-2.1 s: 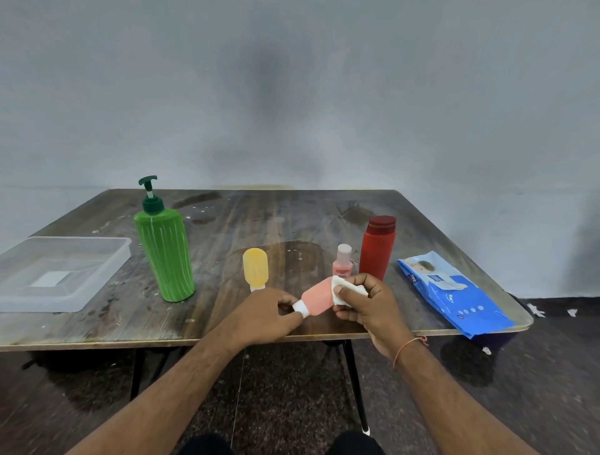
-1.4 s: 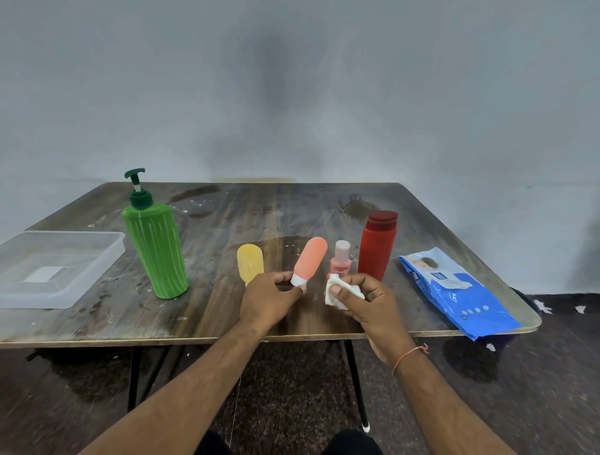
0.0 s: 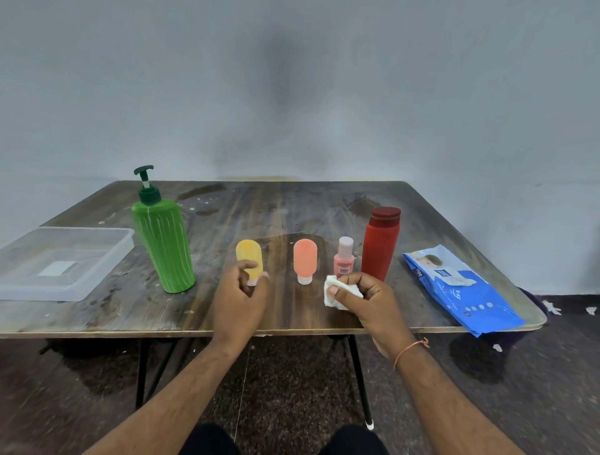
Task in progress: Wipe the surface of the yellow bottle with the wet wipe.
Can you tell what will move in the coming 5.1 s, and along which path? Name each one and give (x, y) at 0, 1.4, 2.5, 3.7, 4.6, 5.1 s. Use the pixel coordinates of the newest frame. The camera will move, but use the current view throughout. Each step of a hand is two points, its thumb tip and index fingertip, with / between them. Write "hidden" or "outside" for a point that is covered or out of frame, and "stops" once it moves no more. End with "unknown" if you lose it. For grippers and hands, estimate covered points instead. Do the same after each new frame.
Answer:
yellow oval bottle: (249, 260) (238, 262) (246, 265) (255, 266) (254, 283) (253, 281)
white wet wipe: (339, 293) (239, 289) (246, 287) (252, 286) (264, 258) (263, 259)
left hand: (265, 275)/(259, 266) (213, 247)/(249, 261) (225, 246)/(260, 269) (234, 243)/(267, 275) (240, 252)/(267, 279) (243, 254)/(264, 276)
right hand: (331, 289)/(334, 286) (241, 291)/(237, 283) (248, 288)/(241, 279) (250, 281)/(243, 272) (264, 259)/(262, 247) (263, 260)/(262, 252)

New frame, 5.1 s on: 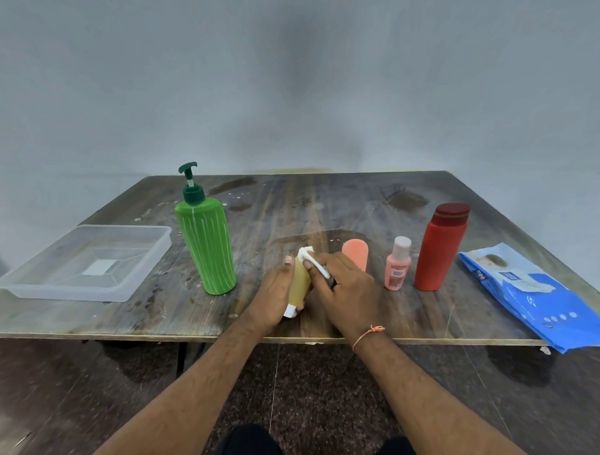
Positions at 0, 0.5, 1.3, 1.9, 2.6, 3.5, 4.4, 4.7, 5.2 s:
yellow oval bottle: (299, 283) (295, 282) (288, 277) (280, 270) (289, 273) (296, 283) (299, 274) (296, 284) (282, 269)
white wet wipe: (313, 261) (313, 262) (307, 266) (299, 280) (301, 282) (310, 272) (302, 292) (316, 265) (289, 316)
left hand: (291, 256)/(311, 279) (286, 253)/(308, 277) (275, 252)/(297, 265) (264, 253)/(291, 263) (276, 248)/(294, 264) (281, 252)/(308, 285) (281, 247)/(309, 276) (281, 250)/(312, 269) (271, 249)/(292, 261)
right hand: (313, 263)/(311, 253) (312, 264)/(310, 257) (307, 271)/(306, 265) (295, 282)/(299, 280) (298, 283)/(296, 272) (306, 268)/(309, 268) (297, 288)/(294, 280) (314, 264)/(315, 260) (279, 310)/(277, 305)

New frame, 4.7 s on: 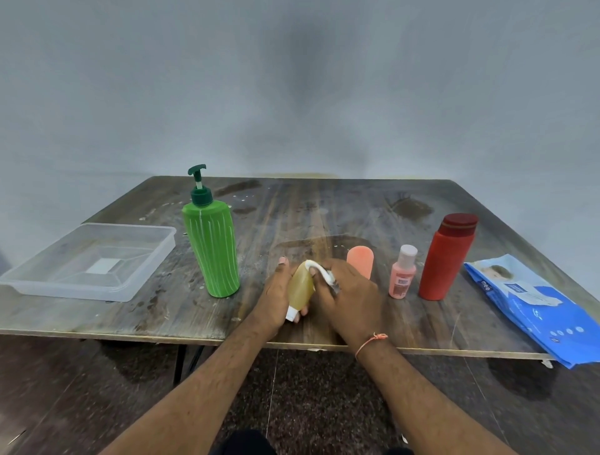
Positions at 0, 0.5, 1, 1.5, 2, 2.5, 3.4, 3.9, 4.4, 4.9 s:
yellow oval bottle: (300, 289) (286, 274) (281, 271) (283, 272) (288, 274) (285, 273) (285, 274) (294, 280) (298, 285) (308, 272)
white wet wipe: (321, 271) (293, 321) (294, 302) (305, 291) (311, 283) (313, 282) (304, 293) (312, 285) (315, 278) (314, 291)
left hand: (286, 255)/(316, 275) (276, 253)/(297, 266) (270, 254)/(293, 260) (266, 256)/(296, 256) (292, 259)/(296, 259) (268, 254)/(292, 249) (262, 251)/(295, 247) (278, 250)/(309, 246) (293, 252)/(316, 242) (296, 253)/(321, 252)
right hand: (319, 269)/(320, 266) (282, 316)/(281, 310) (291, 299)/(291, 292) (298, 288)/(298, 279) (305, 279)/(308, 276) (308, 279)/(310, 275) (299, 297)/(296, 284) (306, 285)/(305, 275) (313, 277)/(312, 271) (306, 288)/(306, 282)

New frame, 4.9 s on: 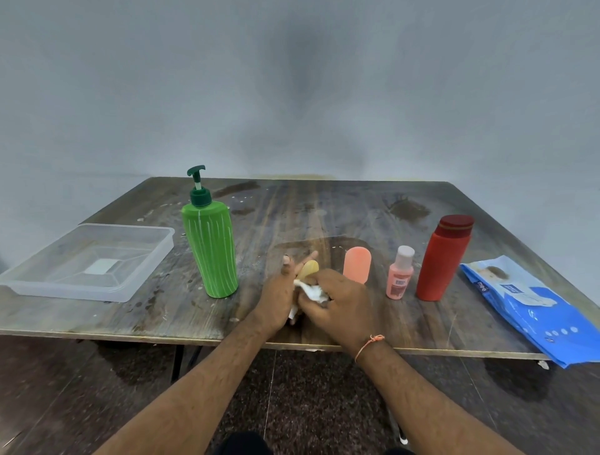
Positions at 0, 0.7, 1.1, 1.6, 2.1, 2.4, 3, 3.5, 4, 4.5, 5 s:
yellow oval bottle: (307, 273) (300, 292) (302, 287) (292, 281) (302, 276) (298, 289) (291, 285) (285, 280) (287, 280) (288, 275) (283, 273)
white wet wipe: (312, 292) (315, 284) (329, 268) (312, 280) (303, 299) (320, 271) (319, 272) (304, 296) (308, 287) (289, 312) (292, 310)
left hand: (295, 254)/(320, 253) (293, 254)/(326, 268) (291, 256)/(314, 281) (280, 251)/(314, 264) (288, 255)/(323, 264) (299, 259)/(314, 278) (288, 261)/(306, 269) (275, 258)/(301, 263) (276, 258)/(300, 264) (275, 257)/(298, 264) (271, 254)/(294, 251)
right hand: (304, 289)/(305, 283) (309, 281)/(308, 273) (324, 264)/(325, 258) (308, 279)/(308, 269) (296, 298)/(292, 285) (317, 269)/(314, 259) (315, 272)/(312, 260) (295, 296)/(297, 289) (301, 287)/(301, 280) (282, 309)/(279, 302) (286, 308)/(281, 299)

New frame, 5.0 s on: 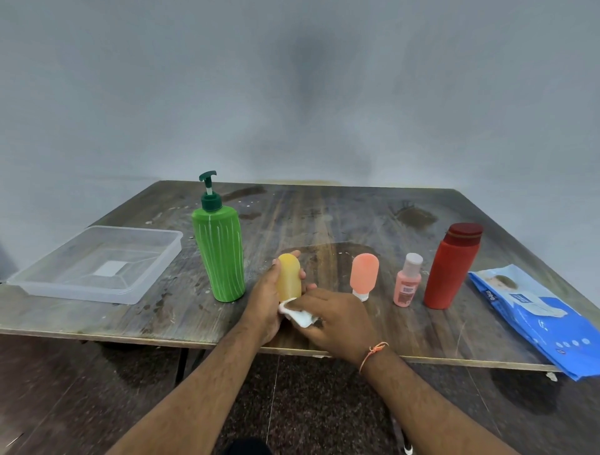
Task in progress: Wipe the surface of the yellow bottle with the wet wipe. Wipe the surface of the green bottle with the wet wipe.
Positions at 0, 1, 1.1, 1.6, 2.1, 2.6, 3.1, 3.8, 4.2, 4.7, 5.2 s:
yellow oval bottle: (290, 279) (302, 293) (304, 296) (308, 280) (296, 286) (288, 282) (302, 275) (332, 275) stops
white wet wipe: (299, 315) (315, 291) (323, 280) (310, 304) (315, 293) (324, 311) (373, 320) (371, 318) (374, 318) (370, 319) (365, 320)
left hand: (279, 259)/(301, 256) (299, 266)/(325, 274) (300, 267)/(322, 289) (285, 260)/(327, 277) (280, 256)/(316, 268) (286, 271)/(298, 276) (301, 274)/(307, 264) (330, 269)/(330, 252) (327, 272)/(311, 244) (164, 271)/(163, 257) (203, 243)/(233, 248)
right hand: (293, 314)/(288, 304) (312, 292)/(308, 276) (321, 282)/(317, 267) (304, 302)/(300, 288) (310, 291)/(305, 281) (315, 304)/(309, 302) (362, 314)/(358, 314) (361, 311)/(357, 308) (361, 310)/(358, 309) (360, 312)/(357, 310) (354, 313)/(352, 313)

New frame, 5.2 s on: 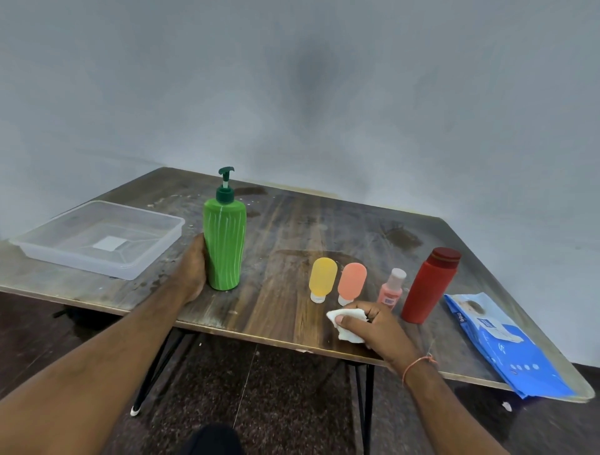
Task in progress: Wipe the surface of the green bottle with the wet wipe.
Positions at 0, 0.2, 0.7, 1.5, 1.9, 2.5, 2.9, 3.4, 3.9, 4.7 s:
green pump bottle: (224, 240) (224, 242) (267, 256) (278, 263) (262, 259) (262, 258) (262, 258) (271, 259) (275, 258) (276, 255)
white wet wipe: (348, 323) (347, 321) (344, 322) (300, 302) (296, 299) (295, 307) (295, 309) (295, 301) (288, 303) (279, 314)
left hand: (208, 232)/(234, 241) (208, 237)/(240, 239) (248, 250)/(276, 260) (264, 251)/(290, 262) (237, 244)/(281, 257) (238, 243)/(285, 261) (240, 244)/(283, 264) (251, 245)/(283, 261) (264, 246)/(285, 261) (267, 247)/(288, 270)
right hand: (339, 316)/(336, 315) (339, 316)/(335, 316) (336, 316)/(333, 316) (296, 293)/(300, 295) (293, 295)/(291, 295) (290, 300)/(290, 302) (289, 301)/(287, 301) (292, 303)/(290, 300) (286, 304)/(279, 294) (278, 314)/(269, 303)

